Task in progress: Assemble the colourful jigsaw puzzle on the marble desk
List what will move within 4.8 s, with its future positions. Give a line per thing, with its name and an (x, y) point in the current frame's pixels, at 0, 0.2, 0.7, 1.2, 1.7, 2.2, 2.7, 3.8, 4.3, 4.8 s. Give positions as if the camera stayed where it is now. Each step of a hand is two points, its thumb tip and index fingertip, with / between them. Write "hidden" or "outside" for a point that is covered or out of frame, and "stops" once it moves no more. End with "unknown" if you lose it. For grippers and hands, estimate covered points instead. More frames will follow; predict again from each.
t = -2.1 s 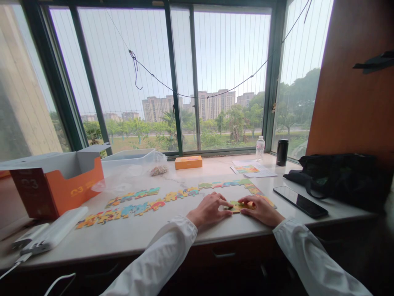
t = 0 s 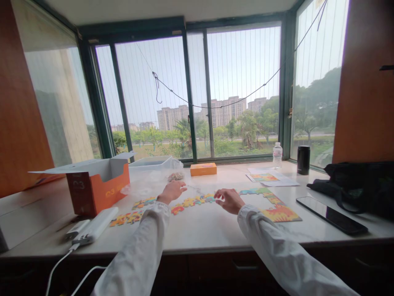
teal and green puzzle piece: (173, 195) (173, 195) (173, 195) (176, 191) (179, 192) (179, 192) (180, 191) (180, 189) (176, 185) (176, 185)
left hand: (186, 189)/(186, 187) (175, 191)/(175, 187) (170, 201)/(174, 192) (176, 197)/(178, 183) (178, 198)/(180, 183) (178, 199)/(180, 182) (177, 199)/(179, 182) (177, 196)/(180, 183) (175, 193)/(176, 181) (175, 192)/(176, 180)
right hand: (217, 201)/(214, 200) (194, 200)/(193, 198) (178, 200)/(179, 192) (180, 201)/(180, 187) (182, 200)/(181, 186) (184, 198)/(181, 186) (184, 197)/(181, 186) (183, 194)/(180, 184) (203, 199)/(201, 197) (206, 210)/(203, 206)

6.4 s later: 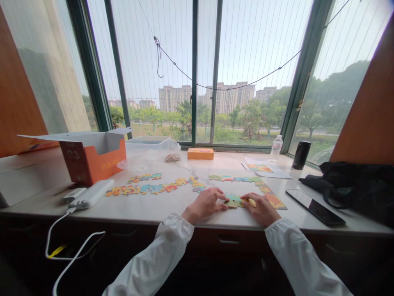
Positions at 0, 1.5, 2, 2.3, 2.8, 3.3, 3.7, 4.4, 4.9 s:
left hand: (227, 208)/(229, 200) (227, 205)/(229, 203) (227, 205)/(230, 203) (228, 207)/(229, 202) (198, 193)/(199, 183) (196, 194)/(198, 181) (193, 189)/(195, 177) (191, 185)/(195, 176) (193, 177)/(190, 167)
right hand: (244, 201)/(240, 200) (239, 205)/(234, 205) (239, 205)/(233, 201) (237, 202)/(233, 202) (223, 194)/(221, 193) (209, 178)/(207, 179) (202, 190)/(201, 185) (203, 192)/(200, 185) (203, 194)/(200, 185)

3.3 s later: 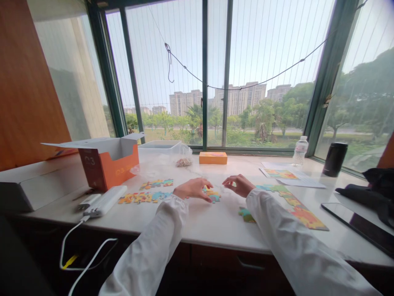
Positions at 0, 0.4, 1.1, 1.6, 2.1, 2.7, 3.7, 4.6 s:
yellow and orange puzzle piece: (217, 187) (217, 187) (209, 185) (206, 180) (208, 183) (207, 187) (207, 187) (204, 182)
left hand: (212, 203)/(213, 189) (208, 198)/(209, 184) (205, 193)/(209, 183) (207, 184)/(203, 173) (210, 187)/(206, 176) (199, 187)/(207, 182) (195, 183)/(196, 182) (201, 188)/(199, 177)
right hand: (225, 186)/(223, 187) (218, 199)/(217, 193) (219, 201)/(215, 193) (219, 204)/(215, 193) (217, 205)/(214, 193) (219, 204)/(216, 193) (215, 201)/(213, 193) (218, 197)/(215, 191)

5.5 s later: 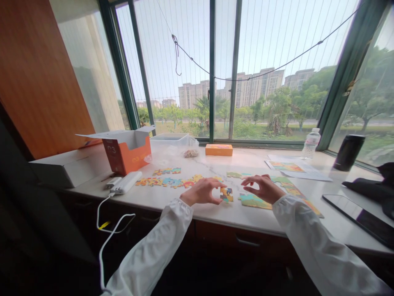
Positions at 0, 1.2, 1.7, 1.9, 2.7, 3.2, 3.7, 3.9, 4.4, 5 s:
yellow and orange puzzle piece: (226, 194) (240, 187) (268, 188) (265, 188) (199, 168) (196, 169) stops
turquoise puzzle edge piece: hidden hidden hidden hidden hidden (175, 171) (181, 164) (197, 164) (235, 195) (237, 195)
left hand: (222, 201)/(227, 188) (234, 193)/(239, 188) (264, 193)/(266, 187) (260, 191)/(263, 185) (198, 171)/(198, 166) (176, 175)/(177, 166) (184, 170)/(183, 164) (200, 171)/(201, 162) (237, 202)/(240, 195) (237, 203)/(240, 195)
right hand: (243, 187)/(242, 187) (260, 196)/(258, 196) (276, 188)/(274, 188) (273, 190)/(272, 190) (213, 185)/(211, 186) (205, 180)/(202, 182) (208, 177)/(205, 178) (221, 175)/(219, 177) (246, 198)/(244, 198) (245, 201)/(243, 199)

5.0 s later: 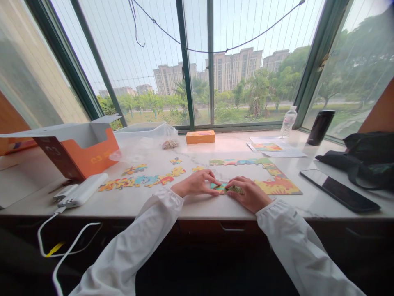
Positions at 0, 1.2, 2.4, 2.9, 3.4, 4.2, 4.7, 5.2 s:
left hand: (220, 196)/(222, 186) (212, 196)/(217, 182) (213, 196)/(214, 185) (216, 197)/(215, 184) stops
right hand: (228, 191)/(226, 190) (227, 194)/(224, 194) (226, 195)/(226, 198) (223, 196)/(218, 189) (223, 196)/(218, 189) (222, 190)/(220, 194) stops

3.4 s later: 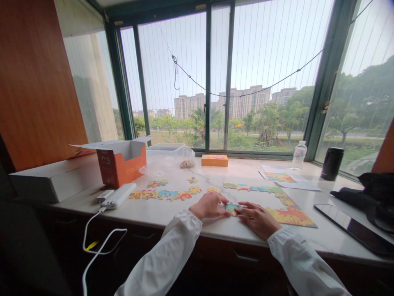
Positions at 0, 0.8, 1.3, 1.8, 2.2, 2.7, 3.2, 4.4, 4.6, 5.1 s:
left hand: (233, 217)/(230, 205) (233, 217)/(230, 205) (233, 217)/(231, 205) (233, 217)/(231, 207) (232, 217)/(230, 204) (232, 216)/(230, 202) (231, 215)/(230, 203) (157, 187)/(161, 183) (158, 187)/(164, 182) (161, 189)/(167, 182)
right hand: (239, 217)/(234, 210) (239, 210)/(236, 215) (239, 212)/(235, 213) (239, 212)/(235, 214) (240, 213)/(235, 212) (245, 207)/(237, 202) (244, 210)/(238, 206) (170, 190)/(171, 188) (166, 188)/(170, 185) (170, 189)/(173, 186)

